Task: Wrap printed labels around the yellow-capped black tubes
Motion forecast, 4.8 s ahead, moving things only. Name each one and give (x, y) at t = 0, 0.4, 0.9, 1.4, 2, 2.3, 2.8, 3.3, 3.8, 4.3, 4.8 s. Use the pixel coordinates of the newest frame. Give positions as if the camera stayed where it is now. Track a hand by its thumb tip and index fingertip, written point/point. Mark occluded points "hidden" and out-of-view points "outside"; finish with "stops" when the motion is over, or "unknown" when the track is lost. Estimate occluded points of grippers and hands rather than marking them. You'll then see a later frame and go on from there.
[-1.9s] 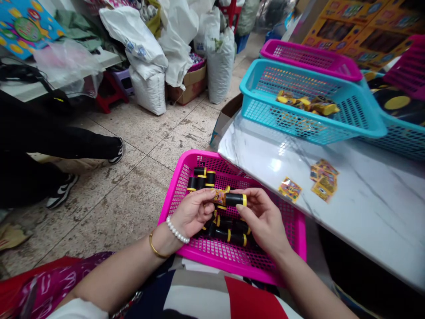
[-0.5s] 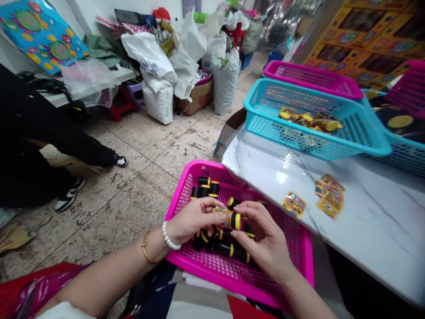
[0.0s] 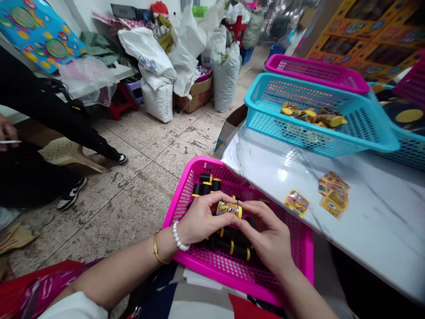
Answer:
black tube with yellow cap: (230, 211) (234, 210) (240, 223) (235, 226) (236, 227) (237, 225) (235, 229) (231, 235) hidden hidden hidden
yellow printed label sleeve: (227, 210) (231, 209) (236, 219) (233, 225) (234, 224) (235, 223) (234, 227) (230, 230) hidden hidden hidden
yellow printed label sleeve: (297, 203) (297, 203) (297, 203) (297, 203) (297, 203) (297, 203) (297, 203) (297, 203) (297, 203) (281, 202) (234, 214)
left hand: (239, 216)/(237, 204) (242, 213)/(241, 205) (236, 209)/(236, 215) (237, 211)/(234, 216) (237, 213)/(234, 223) (238, 215)/(232, 226) (236, 219)/(231, 230) (233, 218)/(231, 230) (240, 227)/(240, 225) (246, 215)/(243, 218) (242, 227)/(235, 213)
right hand: (240, 220)/(240, 208) (241, 212)/(239, 207) (247, 228)/(247, 221) (246, 227)/(246, 223) (245, 235)/(247, 232) (243, 232)/(244, 230) (243, 237)/(246, 238) (237, 247)/(232, 242) (342, 138)/(343, 117) (290, 199)/(285, 203) (243, 220)/(240, 222)

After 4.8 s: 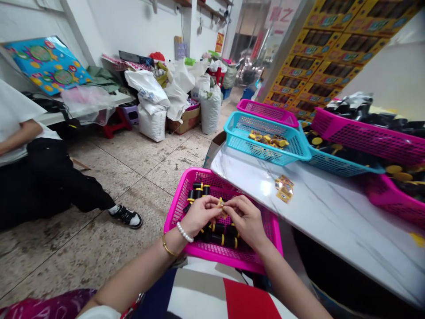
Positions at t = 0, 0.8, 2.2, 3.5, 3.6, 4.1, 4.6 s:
left hand: (226, 209)/(222, 204) (220, 202)/(217, 209) (212, 196)/(211, 197) (213, 196)/(211, 196) (217, 199)/(216, 199) (217, 197)/(219, 200) (221, 198)/(220, 199)
right hand: (227, 206)/(225, 208) (228, 204)/(231, 214) (223, 228)/(216, 223) (224, 209)/(231, 201) (222, 211)/(229, 201) (228, 213)/(225, 202) (224, 209)/(223, 201)

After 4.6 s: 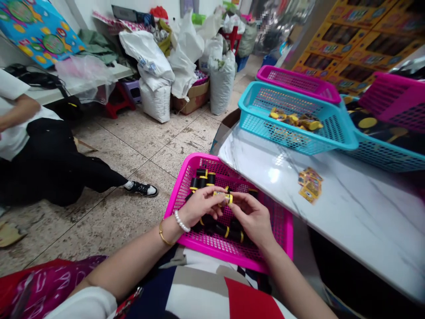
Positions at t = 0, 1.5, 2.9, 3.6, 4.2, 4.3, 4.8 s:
yellow printed label sleeve: (222, 198) (227, 207) (228, 204) (225, 209) stops
black tube with yellow cap: (225, 198) (228, 209) (230, 205) (227, 211) stops
left hand: (228, 192)/(227, 191) (227, 197)/(223, 205) (232, 201)/(228, 202) (229, 193)/(224, 207) (230, 193)/(222, 208) (230, 194)/(225, 208) (229, 198)/(220, 207)
right hand: (231, 203)/(230, 194) (231, 211)/(232, 205) (236, 197)/(228, 203) (233, 213)/(232, 208) (230, 214)/(228, 210) (232, 215)/(231, 212) (228, 217)/(229, 216)

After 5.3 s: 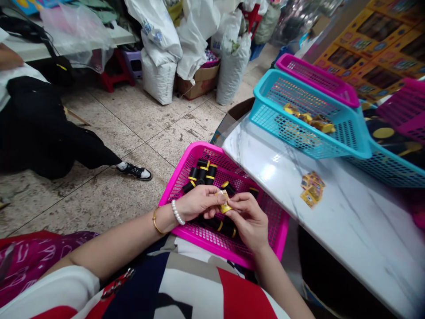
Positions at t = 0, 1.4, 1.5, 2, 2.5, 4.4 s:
right hand: (228, 210)/(230, 205) (244, 201)/(233, 194) (236, 202)/(229, 194) (238, 197)/(229, 195) (237, 206)/(229, 195) (315, 199)/(311, 203)

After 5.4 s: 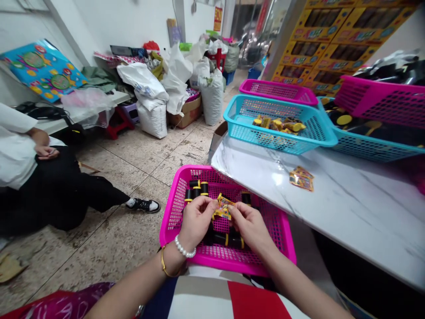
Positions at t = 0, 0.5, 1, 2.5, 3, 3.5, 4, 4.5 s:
yellow printed label sleeve: (222, 206) (223, 210) (228, 199) (213, 195) (215, 200) (215, 203) (213, 205) (216, 203)
black tube with yellow cap: hidden hidden hidden (229, 202) (229, 198) (227, 204) (222, 205) (219, 203)
left hand: (217, 201)/(217, 206) (223, 217)/(221, 215) (220, 202)/(221, 212) (211, 196)/(211, 196) (213, 198)/(215, 199) (212, 197)/(212, 199) (222, 205)/(222, 201) (222, 209)/(224, 199)
right hand: (228, 204)/(232, 218) (231, 208)/(228, 202) (233, 193)/(232, 202) (227, 205)/(226, 187) (229, 201)/(227, 192) (223, 206)/(227, 201) (225, 210)/(221, 195) (223, 210)/(223, 204)

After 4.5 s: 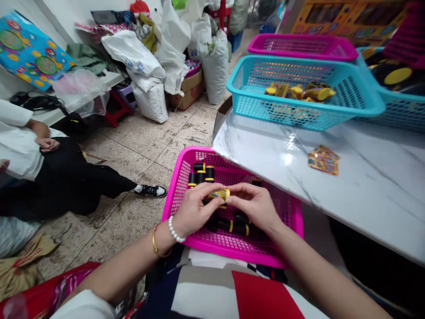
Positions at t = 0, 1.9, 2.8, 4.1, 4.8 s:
yellow printed label sleeve: hidden (322, 162) (229, 191) (210, 182) (219, 184)
right hand: (226, 203)/(226, 196) (331, 162)/(328, 165) (234, 182)/(237, 194) (237, 192)/(226, 183) (235, 185)/(232, 177)

